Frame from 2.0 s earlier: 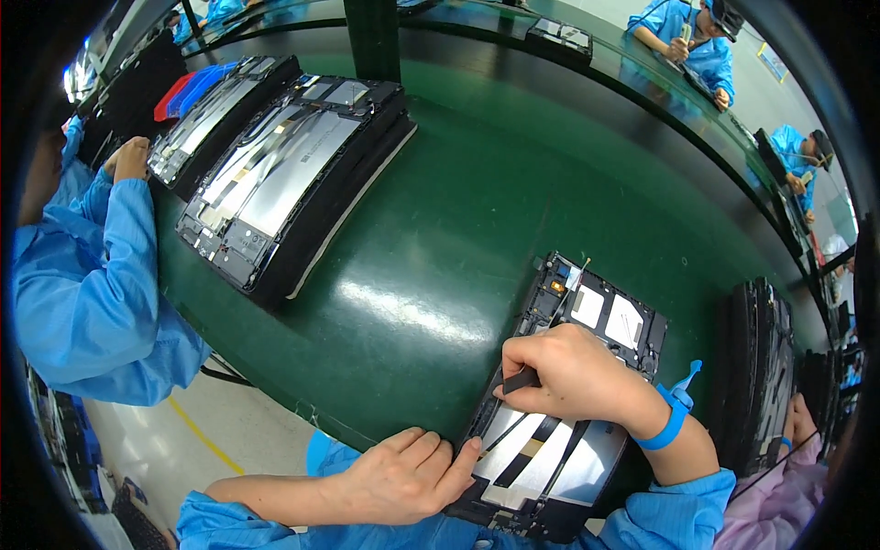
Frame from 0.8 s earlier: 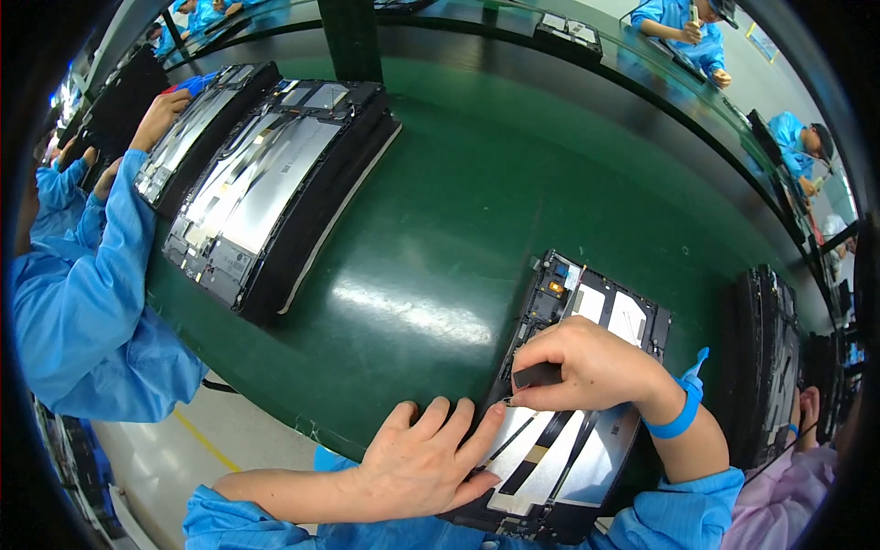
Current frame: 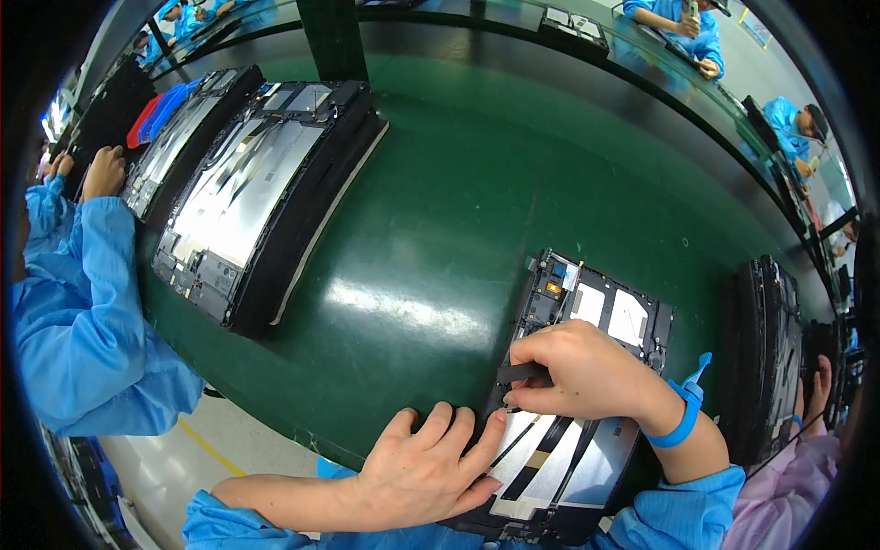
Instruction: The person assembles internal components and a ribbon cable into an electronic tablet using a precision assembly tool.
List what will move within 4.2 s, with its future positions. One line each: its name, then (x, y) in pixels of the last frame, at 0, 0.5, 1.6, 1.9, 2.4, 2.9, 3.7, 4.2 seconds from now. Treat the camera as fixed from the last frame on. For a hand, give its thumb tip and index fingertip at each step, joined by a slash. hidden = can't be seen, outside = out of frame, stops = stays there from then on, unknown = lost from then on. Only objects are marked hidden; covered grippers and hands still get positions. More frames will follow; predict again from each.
black precision tweezers tool: (523, 373) (559, 340) (606, 245) (622, 338) (578, 360) (570, 362) (571, 288) (558, 282)
left hand: (493, 481)/(494, 420) (488, 476)/(493, 415) (520, 338)/(505, 301) (526, 332)/(514, 297) (531, 327)/(514, 300) (525, 338)/(512, 305) (525, 334)/(510, 302) (522, 343)/(516, 312)
right hand: (519, 395)/(526, 379) (538, 366)/(544, 349) (600, 257)/(588, 254) (597, 337)/(578, 346) (552, 371)/(546, 366) (532, 377)/(546, 363) (558, 305)/(553, 288) (553, 311)/(562, 306)

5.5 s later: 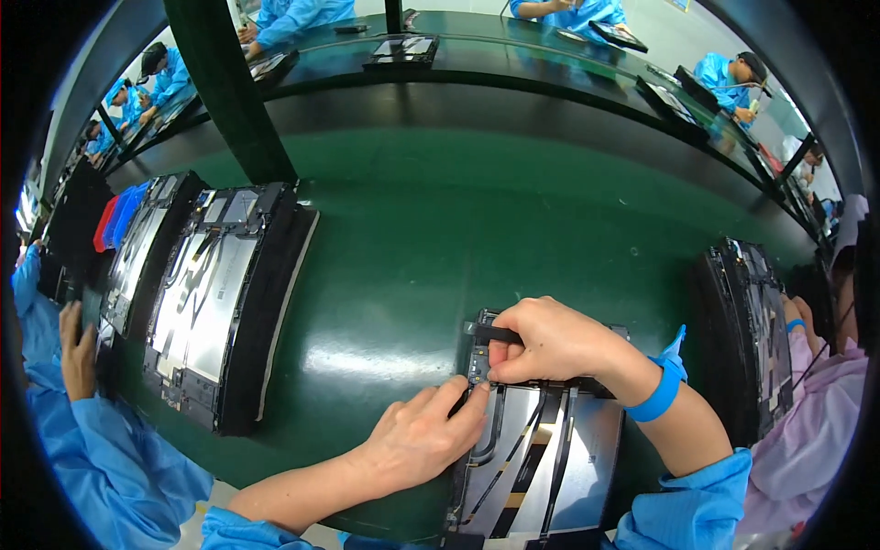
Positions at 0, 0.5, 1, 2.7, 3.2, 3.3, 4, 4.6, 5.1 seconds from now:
open tablet assembly with ribbon cables: (539, 429) (539, 429) (533, 431) (207, 306) stops
open tablet assembly with ribbon cables: (759, 330) (759, 330) (759, 330) (746, 337) (612, 382) (531, 416) (522, 439) (529, 433) (529, 433)
black precision tweezers tool: (499, 334) hidden hidden hidden hidden (604, 434) (591, 330) (566, 333) (540, 336)
left hand: (476, 424)/(483, 388) (440, 485)/(417, 428) (456, 495)/(432, 450) (740, 418)/(715, 353) (533, 485)/(515, 398) (452, 505)/(427, 434) outside/(439, 523) outside/(515, 528) (458, 433)/(452, 413)
right hand: (498, 375)/(509, 360) (636, 349)/(621, 350) (597, 469)/(592, 460) (777, 325)/(774, 332) (660, 409)/(661, 404) (586, 447)/(594, 443) (574, 348)/(592, 316) (483, 439)/(474, 427) (519, 357)/(518, 349)

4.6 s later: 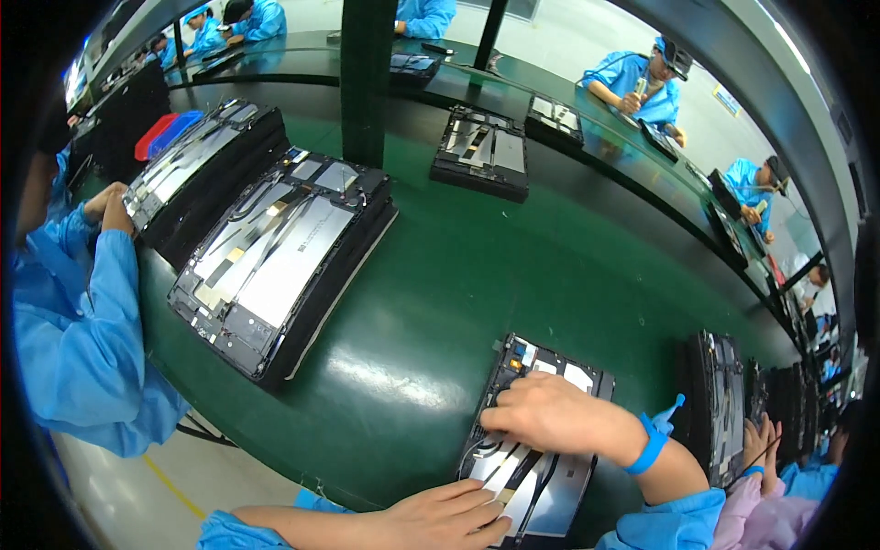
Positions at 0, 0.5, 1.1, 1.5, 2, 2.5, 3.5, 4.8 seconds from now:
black precision tweezers tool: (577, 365) (560, 360) (543, 366) (543, 367) (543, 369) (540, 369) (561, 379) (527, 420)
left hand: outside/(507, 520) (479, 424)/(476, 406) (487, 406)/(474, 398) (487, 405)/(473, 396) (487, 407)/(475, 399) (487, 404)/(472, 399) (493, 400)/(478, 398) (494, 389)/(526, 347)
right hand: (500, 432)/(494, 421) (541, 373)/(540, 367) (528, 376)/(537, 369) (528, 375)/(537, 370) (527, 378)/(535, 367) (527, 377)/(537, 369) (536, 390)/(548, 391) (525, 419)/(536, 418)

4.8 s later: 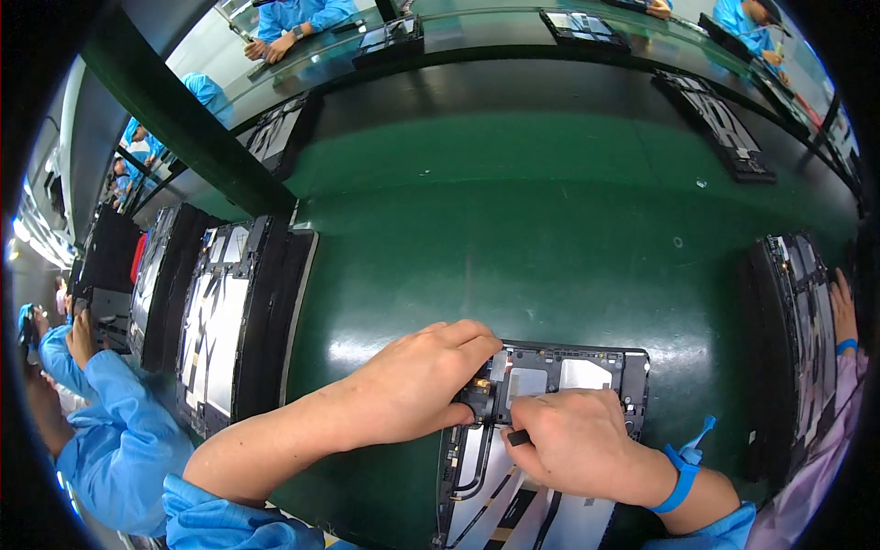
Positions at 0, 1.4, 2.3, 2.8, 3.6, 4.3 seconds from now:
open tablet assembly with ribbon cables: (542, 454) (541, 465) (539, 469) (564, 452) stops
black precision tweezers tool: (520, 437) (590, 386) (636, 400) (659, 400) (648, 405) (661, 376)
left hand: (464, 412)/(495, 347) (503, 379)/(514, 340) (562, 465)/(540, 425) (575, 467)/(604, 435) (576, 464)/(608, 429) (599, 468)/(617, 412)
right hand: (516, 438)/(534, 431) (564, 402)/(578, 392) (607, 421)/(615, 406) (633, 431)/(648, 425) (636, 428)/(647, 426) (637, 411)/(650, 392)

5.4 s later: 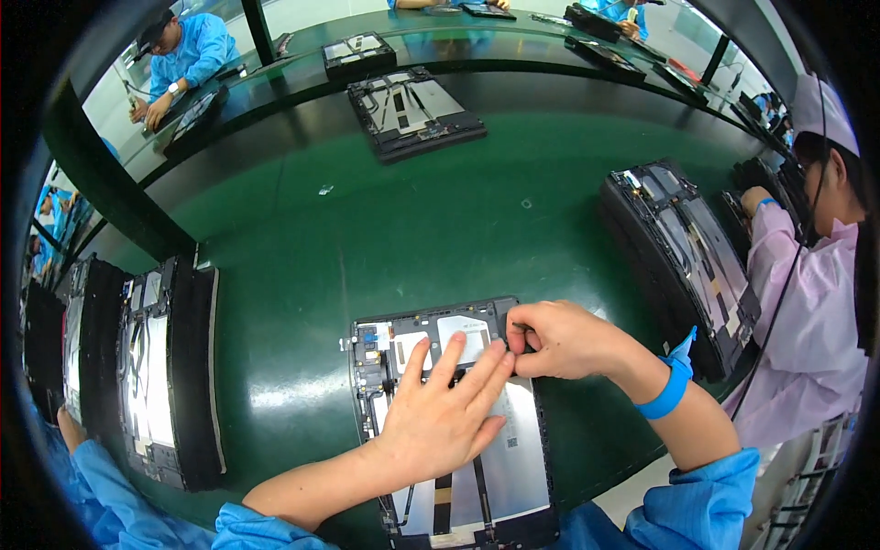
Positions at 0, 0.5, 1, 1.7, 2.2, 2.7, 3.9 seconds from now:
black precision tweezers tool: (528, 334) (569, 344) (572, 329) (511, 323) (596, 353) (588, 356) (575, 378)
left hand: (497, 420)/(498, 362) (502, 424)/(503, 368) (502, 425)/(511, 376) (512, 419)/(515, 368) (523, 428)/(521, 374) stops
right hand: (514, 367)/(524, 349) (537, 379)/(547, 371) (541, 351)/(544, 348) (496, 354)/(495, 338) (578, 363)/(569, 360) (564, 369)/(560, 362) (550, 372)/(549, 358)

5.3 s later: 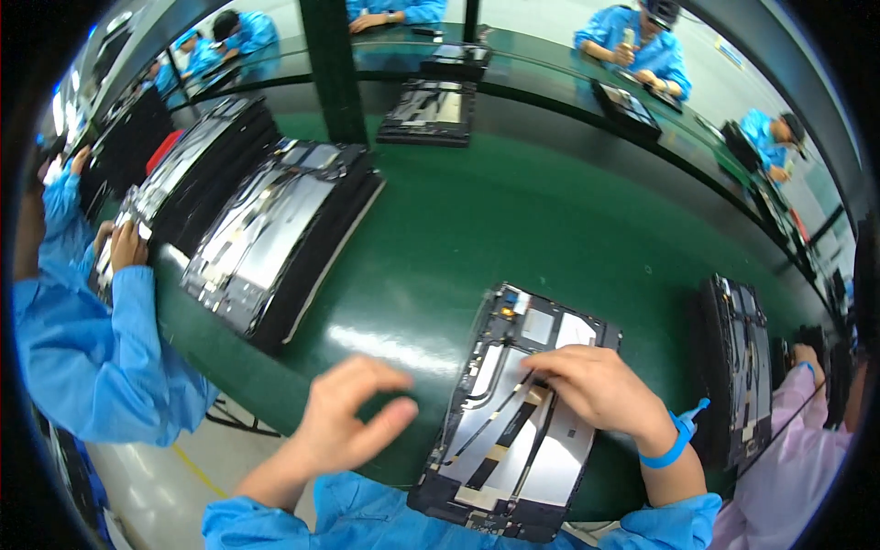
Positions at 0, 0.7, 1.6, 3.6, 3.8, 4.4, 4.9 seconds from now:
black precision tweezers tool: (545, 374) (455, 380) (478, 402) (504, 317) (497, 307) (488, 306) (529, 358)
left hand: (408, 406)/(405, 382) (449, 476)/(442, 447) (435, 481)/(444, 450) (467, 438)/(469, 390) (472, 386)/(466, 350) (482, 351)/(470, 327) (484, 346)/(475, 325)
right hand: (548, 386)/(534, 365) (470, 397)/(466, 382) (470, 417)/(469, 403) (498, 338)/(510, 330) (500, 330)/(510, 324) (498, 330)/(506, 324) (500, 382)/(493, 374)

